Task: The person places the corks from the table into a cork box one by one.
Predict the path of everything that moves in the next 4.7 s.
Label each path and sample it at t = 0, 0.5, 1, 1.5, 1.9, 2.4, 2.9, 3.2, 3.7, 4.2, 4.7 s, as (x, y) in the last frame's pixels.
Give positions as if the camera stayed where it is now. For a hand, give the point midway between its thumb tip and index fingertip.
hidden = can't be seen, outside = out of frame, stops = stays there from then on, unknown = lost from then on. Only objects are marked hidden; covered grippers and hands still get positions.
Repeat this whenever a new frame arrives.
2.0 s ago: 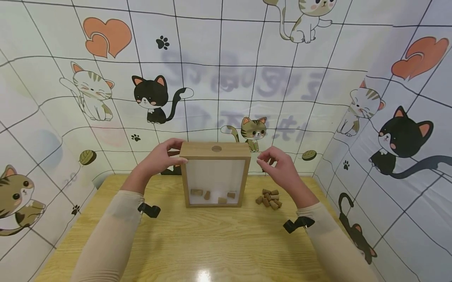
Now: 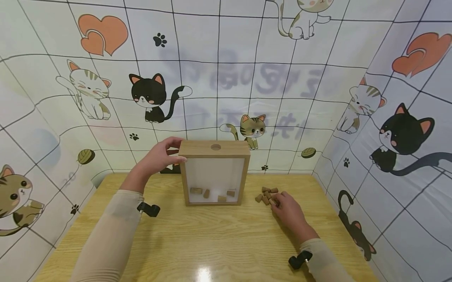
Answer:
light tan cork: (272, 202) (272, 203) (273, 199) (271, 187) (268, 177) (266, 161) (259, 149) (253, 145) (238, 142) (227, 142) (220, 144)
right hand: (275, 202) (275, 205) (276, 199) (275, 187) (271, 177) (269, 161) (263, 150) (257, 146) (243, 142) (232, 142) (226, 143)

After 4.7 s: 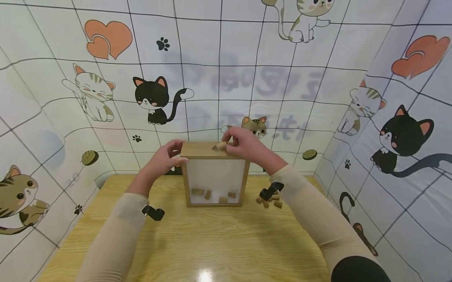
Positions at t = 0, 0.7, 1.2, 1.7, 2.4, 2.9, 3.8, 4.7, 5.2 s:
light tan cork: (221, 146) (219, 193) stops
brown cork: (278, 204) (278, 204) (278, 204) (278, 204) (278, 204) (276, 203) (276, 203) (272, 185) (267, 174)
right hand: (227, 144) (223, 145) (244, 145) (276, 171) (282, 199) (280, 203) (279, 204) (274, 186) (269, 176)

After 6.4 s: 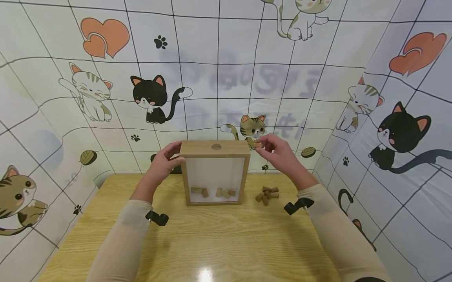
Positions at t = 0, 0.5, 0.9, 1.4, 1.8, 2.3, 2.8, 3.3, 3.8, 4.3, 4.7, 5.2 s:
brown cork: (256, 145) (243, 142) (236, 141) (227, 140) (220, 142) (216, 145) hidden hidden hidden hidden hidden hidden
right hand: (259, 147) (249, 142) (240, 141) (229, 140) (221, 141) (219, 144) (223, 144) (247, 144) (266, 164) (267, 186) (267, 194) (267, 199)

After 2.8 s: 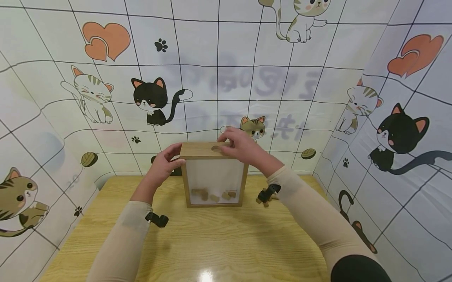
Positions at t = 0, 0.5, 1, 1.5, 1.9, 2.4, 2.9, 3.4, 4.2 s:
brown cork: (266, 204) (266, 204) (266, 204) (266, 204) (266, 204) (266, 204) (266, 201) (267, 198) (268, 187)
right hand: (222, 146) (246, 146) (266, 166) (267, 187) (267, 195) (267, 201) (267, 203) (268, 200) (268, 188)

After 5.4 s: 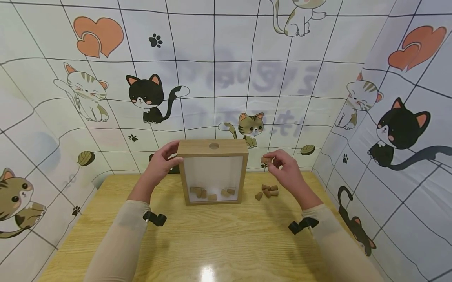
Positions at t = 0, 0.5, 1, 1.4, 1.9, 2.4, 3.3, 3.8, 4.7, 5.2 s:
brown cork: (266, 160) (260, 147) (246, 140) (235, 138) (221, 140) (216, 143) (227, 188) stops
right hand: (269, 160) (263, 148) (251, 141) (240, 140) (227, 140) (222, 142) (220, 144) (230, 144) (265, 169) (264, 183)

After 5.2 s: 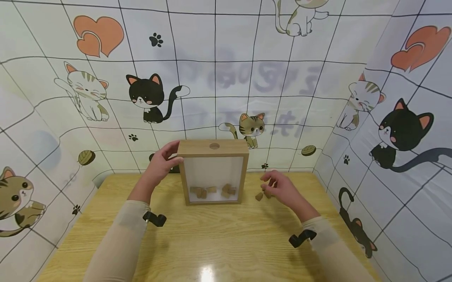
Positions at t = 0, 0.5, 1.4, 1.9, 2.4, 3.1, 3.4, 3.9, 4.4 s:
brown cork: (259, 196) (259, 196) (259, 198) (259, 199) (258, 191) (262, 177) (263, 165) (260, 146) (241, 138)
right hand: (264, 184) (260, 193) (260, 199) (260, 202) (260, 193) (263, 177) (264, 166) (265, 146) (248, 139)

